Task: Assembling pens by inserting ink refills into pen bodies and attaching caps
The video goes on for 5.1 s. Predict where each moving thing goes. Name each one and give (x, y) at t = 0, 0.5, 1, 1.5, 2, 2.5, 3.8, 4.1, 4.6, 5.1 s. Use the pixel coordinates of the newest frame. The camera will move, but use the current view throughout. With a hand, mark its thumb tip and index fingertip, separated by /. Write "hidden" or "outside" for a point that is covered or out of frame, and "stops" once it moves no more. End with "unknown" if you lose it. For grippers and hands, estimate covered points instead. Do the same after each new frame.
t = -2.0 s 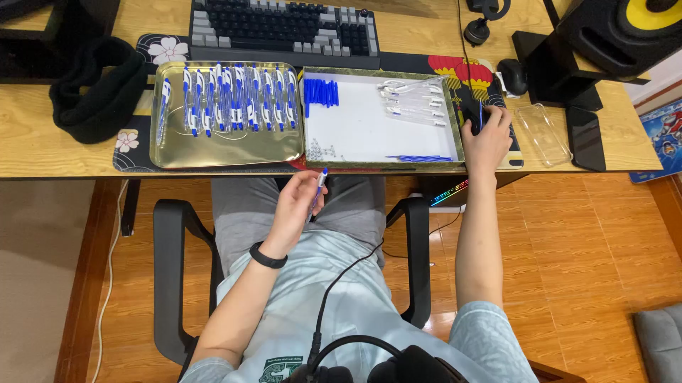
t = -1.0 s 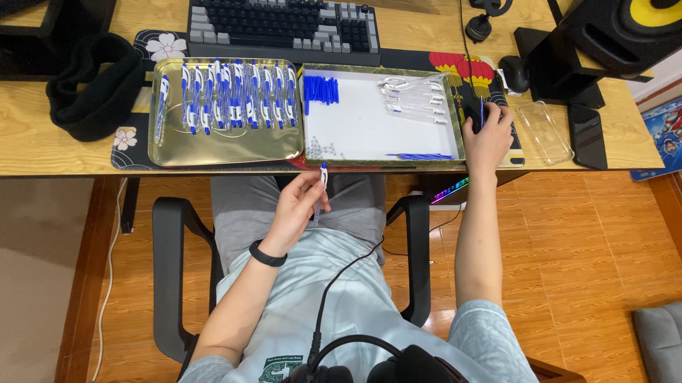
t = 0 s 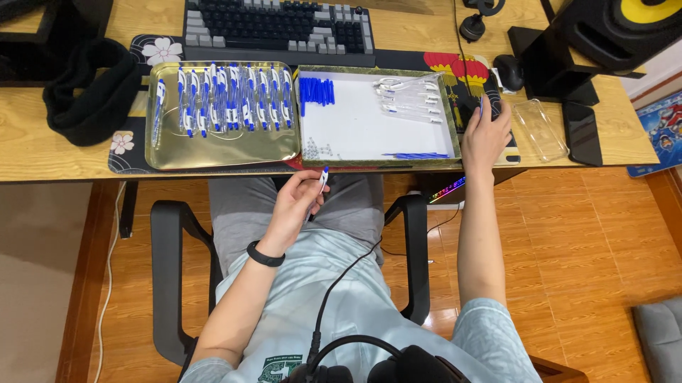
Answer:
thin blue ink refill: (482, 109) (399, 177) (357, 209) (350, 206) (360, 196) (361, 194) (315, 63) (314, 58) (338, 111) (352, 190)
blue pen plunger cap: (326, 169) (309, 175) (301, 169) (301, 175) (314, 180) (332, 183) (304, 80) (302, 77) (301, 87) hidden
left hand: (320, 185)/(320, 173) (330, 192)/(323, 177) (319, 188)/(311, 174) (318, 184)/(313, 177) (325, 195)/(323, 187) (336, 199)/(323, 190) (324, 191)/(323, 182) (324, 192)/(325, 182) (317, 190)/(315, 164) (285, 174)/(283, 165)
right hand: (480, 111)/(487, 97) (374, 172)/(366, 174) (331, 198)/(323, 192) (327, 194)/(320, 190) (333, 194)/(326, 194) (361, 183)/(342, 167) (305, 80)/(312, 62) (302, 67)/(311, 62) (323, 112)/(318, 114) (340, 197)/(326, 172)

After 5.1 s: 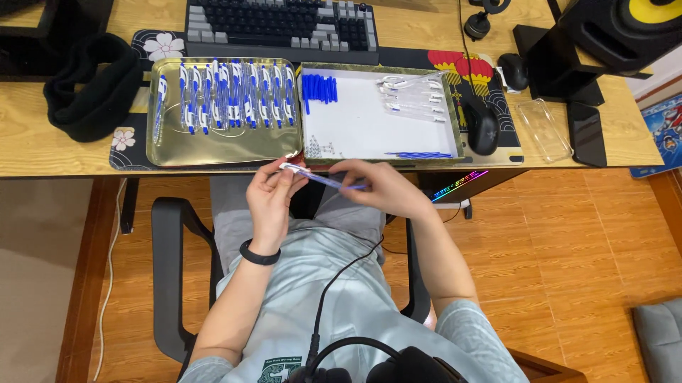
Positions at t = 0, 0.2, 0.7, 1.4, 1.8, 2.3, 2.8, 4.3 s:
clear pen with white clip: (317, 178) (340, 166) (359, 130) (422, 110) (416, 123) stops
thin blue ink refill: (356, 187) (370, 177) (404, 151) (449, 117) (408, 127) (406, 117) (368, 136) (421, 136)
thin blue ink refill: hidden hidden (330, 173) (329, 166) (327, 164) (327, 162) (327, 158) (416, 154)
left hand: (287, 171)/(286, 161) (302, 176)/(306, 168) (319, 187)/(327, 182) (318, 185)/(325, 181) (316, 184)/(324, 180) (315, 183)/(323, 179) (315, 184)/(324, 180) (310, 179)/(322, 184)
right hand: (343, 194)/(330, 168) (343, 165)/(342, 155) (345, 148)/(345, 136) (431, 115)/(429, 102) (415, 130)/(410, 119) (413, 122)/(412, 114) (333, 140)/(330, 132) (422, 156)/(421, 153)

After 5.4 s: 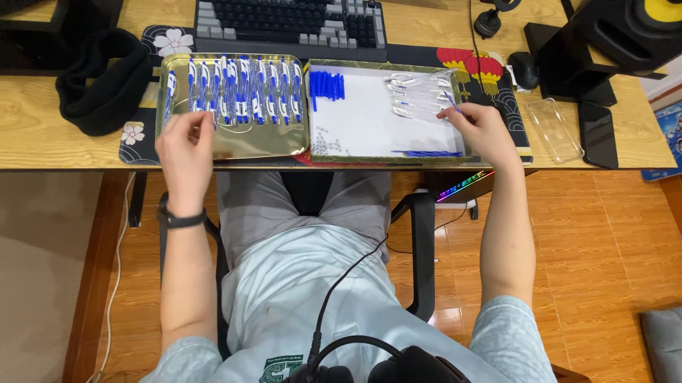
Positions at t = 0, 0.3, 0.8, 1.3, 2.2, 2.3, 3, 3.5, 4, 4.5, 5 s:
clear pen with white clip: (168, 98) (170, 94) (172, 85) (325, 172) (338, 192) (339, 188) (327, 180) (320, 175) (328, 183) (330, 183) (339, 187)
thin blue ink refill: (455, 106) (446, 113) (487, 103) (427, 145) (383, 167) (389, 161) (365, 180) (352, 187) (361, 179) (366, 170) (373, 183)
blue pen plunger cap: hidden hidden (187, 56) (347, 154) (351, 178) (350, 175) (308, 159) (297, 155) (323, 169) (336, 172) (347, 180)
left hand: (205, 115)/(209, 114) (167, 107)/(168, 106) (159, 102)/(153, 82) (311, 184)/(321, 167) (347, 197)/(343, 185) (337, 189)/(338, 182) (322, 175)/(325, 166) (311, 172)/(312, 163) (329, 185)/(324, 171) (337, 188)/(327, 178) (342, 192)/(338, 182)
right hand: (450, 115)/(443, 118) (440, 123)/(434, 124) (475, 100)/(452, 116) (411, 154)/(395, 157) (374, 164)/(369, 186) (376, 165)/(364, 174) (346, 179)/(340, 173) (336, 181)/(327, 175) (341, 182)/(336, 180) (361, 177)/(345, 172) (353, 175)/(347, 172)

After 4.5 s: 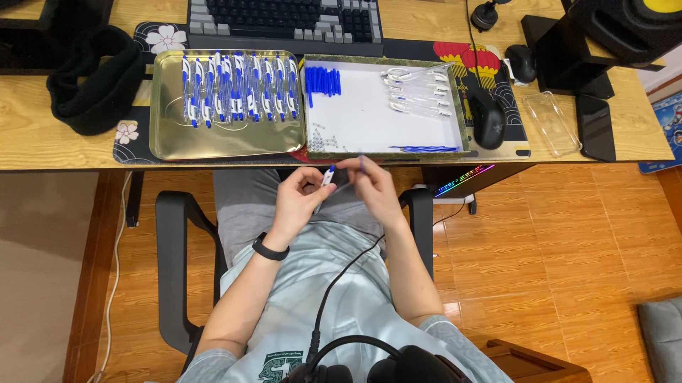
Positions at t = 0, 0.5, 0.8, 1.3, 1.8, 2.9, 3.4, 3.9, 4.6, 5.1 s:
clear pen with white clip: (326, 180) (334, 183) (338, 185) (336, 184) (330, 178) (333, 180) (331, 191) (343, 165) (402, 75) (425, 118)
thin blue ink refill: (361, 166) (369, 178) (389, 98) (350, 46) (376, 82) (346, 76) (370, 147) hidden hidden (423, 116)
blue pen plunger cap: (331, 168) (343, 176) (357, 117) (339, 66) (339, 81) stops
left hand: (333, 185)/(323, 175) (338, 188)/(334, 178) (340, 193)/(344, 179) (337, 191)/(342, 179) (332, 186)/(336, 168) (334, 188)/(339, 171) (314, 174)/(315, 161) (318, 176)/(322, 166) (319, 180)/(327, 174) (318, 177)/(324, 172)
right hand: (357, 172)/(340, 168) (348, 171)/(342, 168) (361, 105)/(361, 101) (335, 50)/(342, 57) (371, 87)/(369, 106) (337, 99)/(337, 70) (361, 148)/(354, 146) (354, 166)/(353, 154) (401, 95)/(391, 84) (426, 124)/(425, 119)

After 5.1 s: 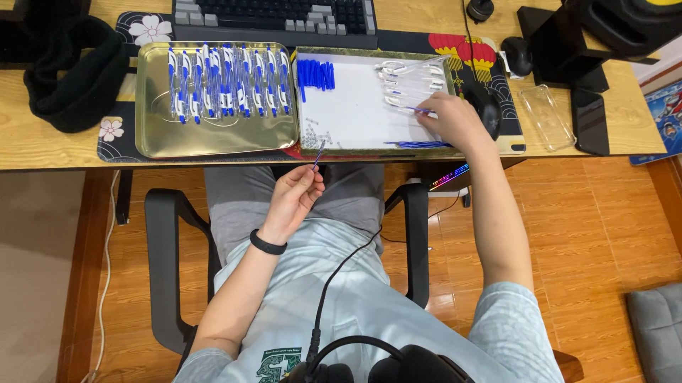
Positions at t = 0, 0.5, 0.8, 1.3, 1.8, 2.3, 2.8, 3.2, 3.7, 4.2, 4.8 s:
thin blue ink refill: (418, 110) (423, 103) (360, 148) (324, 116) (354, 129) (417, 120) (392, 110) (352, 103) (353, 76) (388, 80) (393, 102)
thin blue ink refill: (318, 159) (323, 156) (322, 163) (307, 144) (343, 133) (419, 131) (406, 141) (406, 141) (406, 141) (406, 141) hidden
left hand: (311, 172)/(317, 167) (312, 172)/(318, 168) (314, 175)/(321, 169) (304, 167)/(311, 162) (309, 172)/(324, 158) (313, 173)/(331, 169) (312, 172)/(329, 169) (310, 172)/(326, 169) (314, 174)/(329, 173) (220, 114)/(221, 107) (170, 108)/(164, 107)
right hand: (421, 118)/(420, 112) (403, 106)/(402, 100) (332, 150)/(324, 147) (323, 125)/(322, 121) (335, 135)/(323, 132) (415, 136)/(415, 132) (388, 117)/(386, 114) (362, 108)/(360, 105) (368, 80)/(349, 61) (381, 81)/(382, 88) (382, 103)/(376, 104)

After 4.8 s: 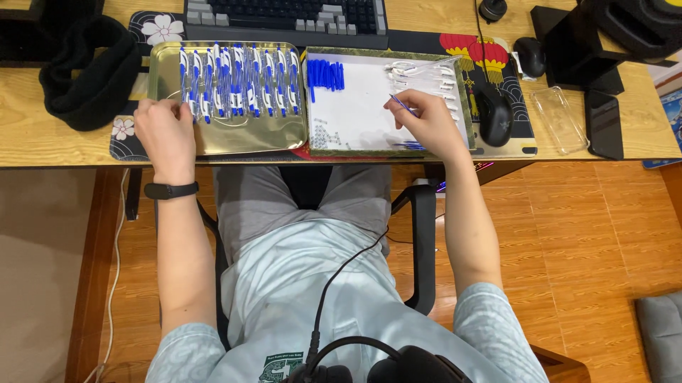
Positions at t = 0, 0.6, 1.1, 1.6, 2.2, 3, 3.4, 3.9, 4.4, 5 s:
clear pen with white clip: (183, 82) (173, 82) (322, 134) (342, 177) (330, 183) (319, 173) (310, 166) (308, 165) (321, 179) (326, 183)
thin blue ink refill: (404, 105) (402, 115) (384, 139) (360, 175) (366, 169) (351, 191) (338, 194) (336, 192) (357, 171) (361, 178)
left hand: (182, 109)/(176, 108) (167, 105)/(165, 101) (292, 172)/(291, 167) (337, 191)/(341, 182) (326, 178)/(334, 173) (312, 169)/(311, 159) (304, 164)/(303, 149) (303, 164)/(298, 151) (324, 177)/(314, 162) (333, 183)/(321, 182)
right hand: (393, 106)/(387, 107) (390, 114)/(384, 123) (363, 138)/(356, 115) (340, 178)/(333, 170) (357, 164)/(339, 165) (335, 180)/(323, 170) (323, 181)/(314, 172) (322, 182)/(313, 173) (347, 167)/(332, 168) (330, 180)/(331, 170)

